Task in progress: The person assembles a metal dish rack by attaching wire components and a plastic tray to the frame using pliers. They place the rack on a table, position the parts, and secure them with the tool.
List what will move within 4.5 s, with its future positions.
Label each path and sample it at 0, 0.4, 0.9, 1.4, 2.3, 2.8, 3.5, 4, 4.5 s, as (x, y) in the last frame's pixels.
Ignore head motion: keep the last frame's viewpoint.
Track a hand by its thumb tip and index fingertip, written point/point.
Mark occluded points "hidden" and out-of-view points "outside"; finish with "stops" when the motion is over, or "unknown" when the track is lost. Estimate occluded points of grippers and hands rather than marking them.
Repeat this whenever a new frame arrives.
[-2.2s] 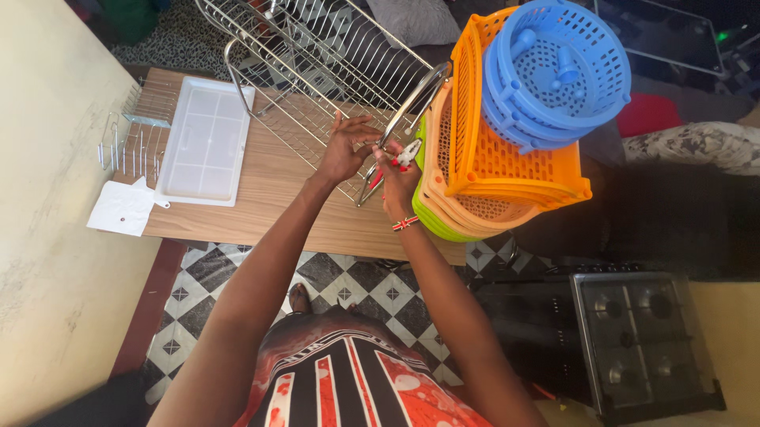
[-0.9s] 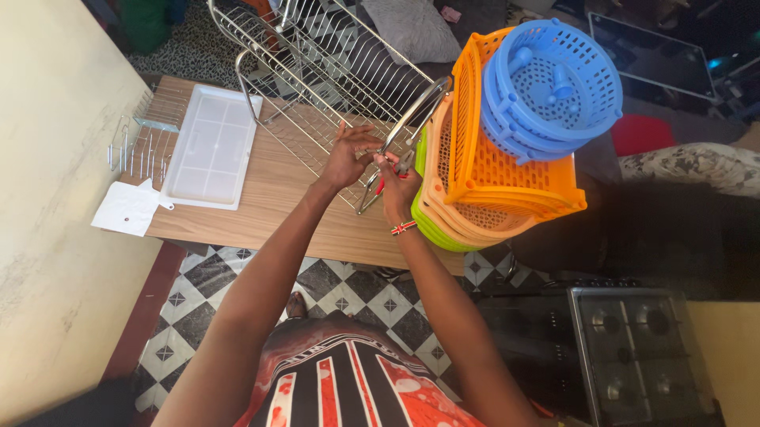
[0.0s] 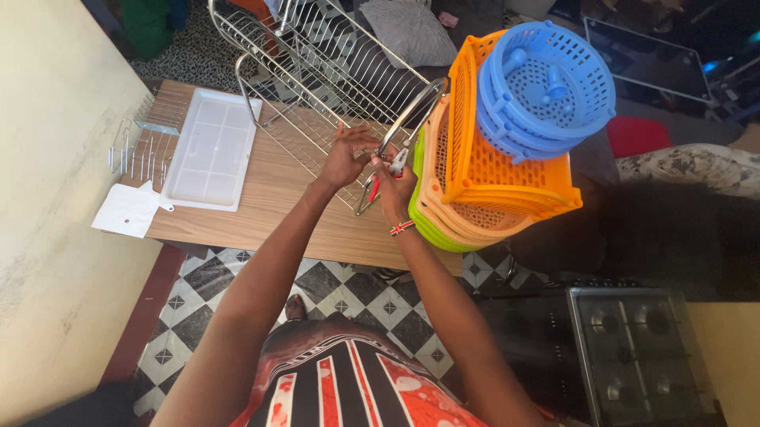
red-handled pliers: (389, 171) (392, 182) (347, 203) (244, 227) (154, 228) (155, 235) (220, 175) (379, 154) (408, 147)
chrome wire dish rack: (331, 93) (333, 92) (346, 100) (346, 100) (346, 100) (346, 100) (346, 100) (328, 81) (334, 92)
small metal nut: hidden hidden hidden (223, 223) hidden hidden hidden (120, 222) (120, 222)
left hand: (373, 158)/(382, 147) (364, 155)/(369, 139) (330, 193)/(333, 184) (219, 221)/(218, 214) (109, 225)/(108, 224) (118, 224)/(115, 225) (171, 175)/(174, 167) (319, 141)/(319, 126) (365, 129)/(315, 107)
right hand: (377, 159)/(385, 153) (378, 167)/(381, 166) (340, 186)/(335, 189) (226, 225)/(222, 221) (142, 228)/(147, 227) (143, 233)/(148, 228) (208, 176)/(215, 161) (369, 151)/(384, 135) (399, 146)/(406, 126)

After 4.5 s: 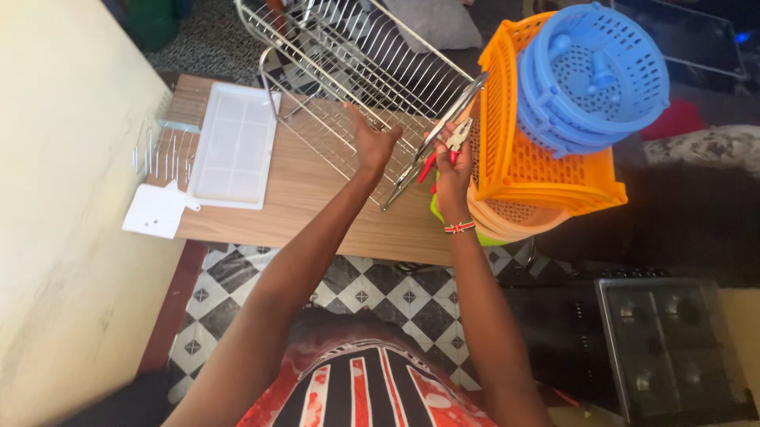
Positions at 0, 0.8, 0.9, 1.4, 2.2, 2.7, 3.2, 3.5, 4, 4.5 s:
red-handled pliers: (448, 147) (406, 176) (416, 177) (464, 179) (472, 157) (471, 157) (465, 162) (472, 155) (471, 150) (472, 157)
chrome wire dish rack: (362, 85) (343, 85) (342, 84) (353, 84) (348, 81) stops
left hand: (399, 127)/(346, 104) (353, 138)/(319, 97) (360, 133)/(347, 98) (449, 132)/(464, 116) (448, 139)/(462, 129) (451, 137)/(464, 129) stops
right hand: (438, 147)/(445, 125) (399, 172)/(408, 150) (407, 174)/(413, 155) (459, 178)/(451, 173) (468, 157)/(459, 161) (465, 159)/(463, 167) (463, 163)/(458, 166) (468, 156)/(460, 161) (475, 164)/(475, 158) (467, 153)/(461, 158)

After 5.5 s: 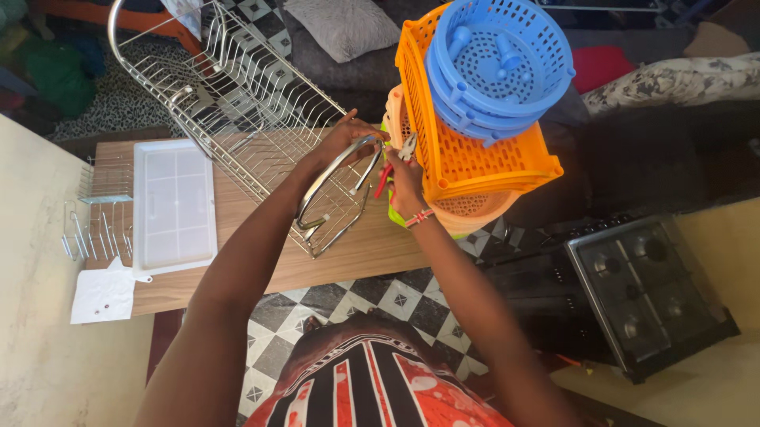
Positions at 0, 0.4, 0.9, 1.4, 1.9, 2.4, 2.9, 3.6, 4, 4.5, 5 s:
red-handled pliers: (397, 161) (398, 153) (395, 159) (402, 160) (396, 161) (397, 161) (397, 161) (408, 181) (395, 175) (400, 178) (404, 169)
chrome wire dish rack: (249, 122) (249, 122) (249, 121) (248, 121) (248, 123) (249, 123) (249, 123) (252, 128) (252, 128) (260, 133) (263, 136)
left hand: (376, 154)/(385, 143) (376, 155)/(384, 142) (378, 156)/(385, 142) (376, 154)/(384, 142) (377, 156)/(384, 143) (379, 157)/(386, 143) (380, 155)/(386, 143) (390, 197)/(393, 181) (393, 198)/(389, 189) (371, 166)/(374, 146) (363, 166)/(378, 149)
right hand: (387, 152)/(387, 154) (382, 149)/(383, 146) (382, 151)/(386, 149) (387, 152)/(387, 155) (379, 151)/(387, 151) (385, 149)/(388, 148) (386, 149)/(388, 149) (396, 178)/(393, 172) (390, 191)/(378, 178) (409, 195)/(391, 183) (407, 172)/(392, 178)

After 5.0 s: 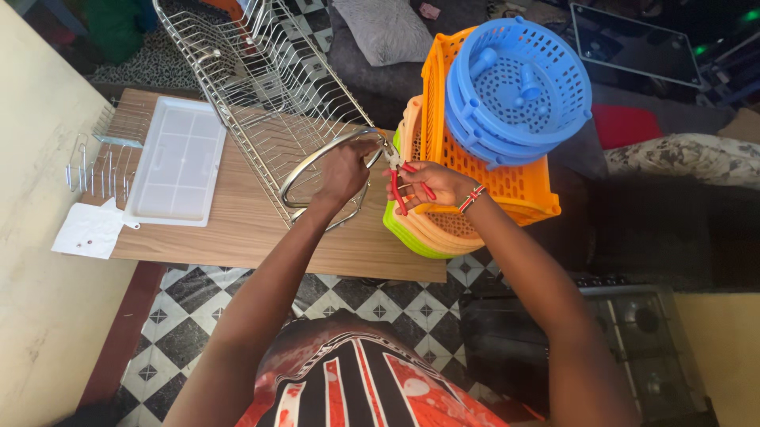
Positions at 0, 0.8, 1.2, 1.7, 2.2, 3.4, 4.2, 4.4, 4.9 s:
red-handled pliers: (399, 170) (398, 161) (399, 159) (390, 165) (394, 153) (398, 177) (397, 170) stops
left hand: (358, 157)/(377, 144) (359, 156)/(377, 144) (359, 156)/(376, 142) (377, 161)/(383, 150) (363, 154)/(377, 142) (374, 153)/(377, 124) (367, 149)/(382, 132) (370, 149)/(382, 133) (364, 150)/(381, 133)
right hand: (401, 173)/(385, 175) (403, 185)/(406, 165) (391, 150)/(391, 161) (392, 141)/(382, 149) (386, 150)/(390, 152) (404, 181)/(384, 175) (404, 165)/(384, 173) (390, 179)/(390, 175) (402, 164)/(381, 170)

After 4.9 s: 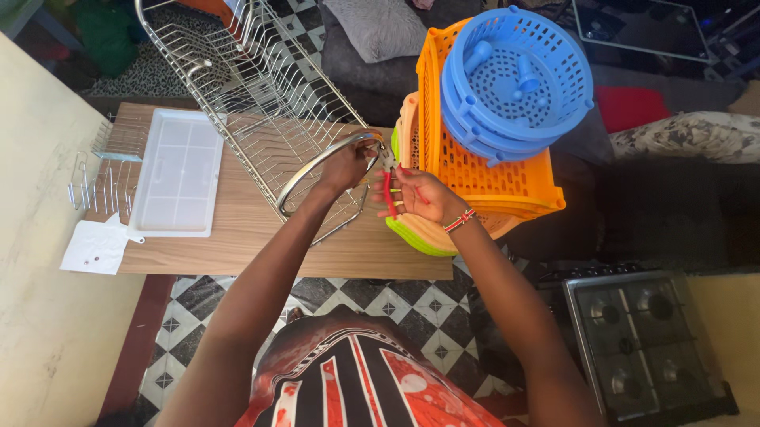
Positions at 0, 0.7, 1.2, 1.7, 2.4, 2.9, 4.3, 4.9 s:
red-handled pliers: (391, 173) (389, 180) (389, 161) (389, 157) (391, 187) (396, 180) stops
right hand: (398, 168)/(377, 175) (389, 187)/(381, 184) (387, 146)/(382, 150) (384, 153)/(384, 149) (390, 193)/(377, 181) (396, 179)/(380, 182) (395, 177)/(378, 181) (391, 186)/(386, 185)

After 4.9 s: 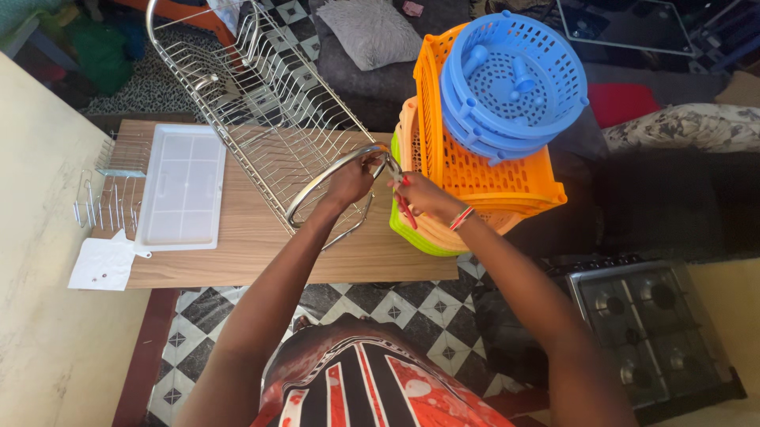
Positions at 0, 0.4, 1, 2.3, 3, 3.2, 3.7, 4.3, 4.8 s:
left hand: (365, 167)/(379, 147) (365, 165)/(378, 146) (365, 168)/(378, 149) (367, 169)/(374, 152) (370, 164)/(370, 148) (373, 161)/(362, 146) (372, 161)/(364, 153) (373, 160)/(361, 147) (371, 162)/(361, 147)
right hand: (397, 189)/(392, 189) (394, 178)/(389, 185) (392, 158)/(386, 162) (384, 165)/(390, 169) (393, 157)/(384, 163) (389, 172)/(378, 169) (397, 194)/(383, 192) (396, 181)/(386, 185) (398, 162)/(383, 170)

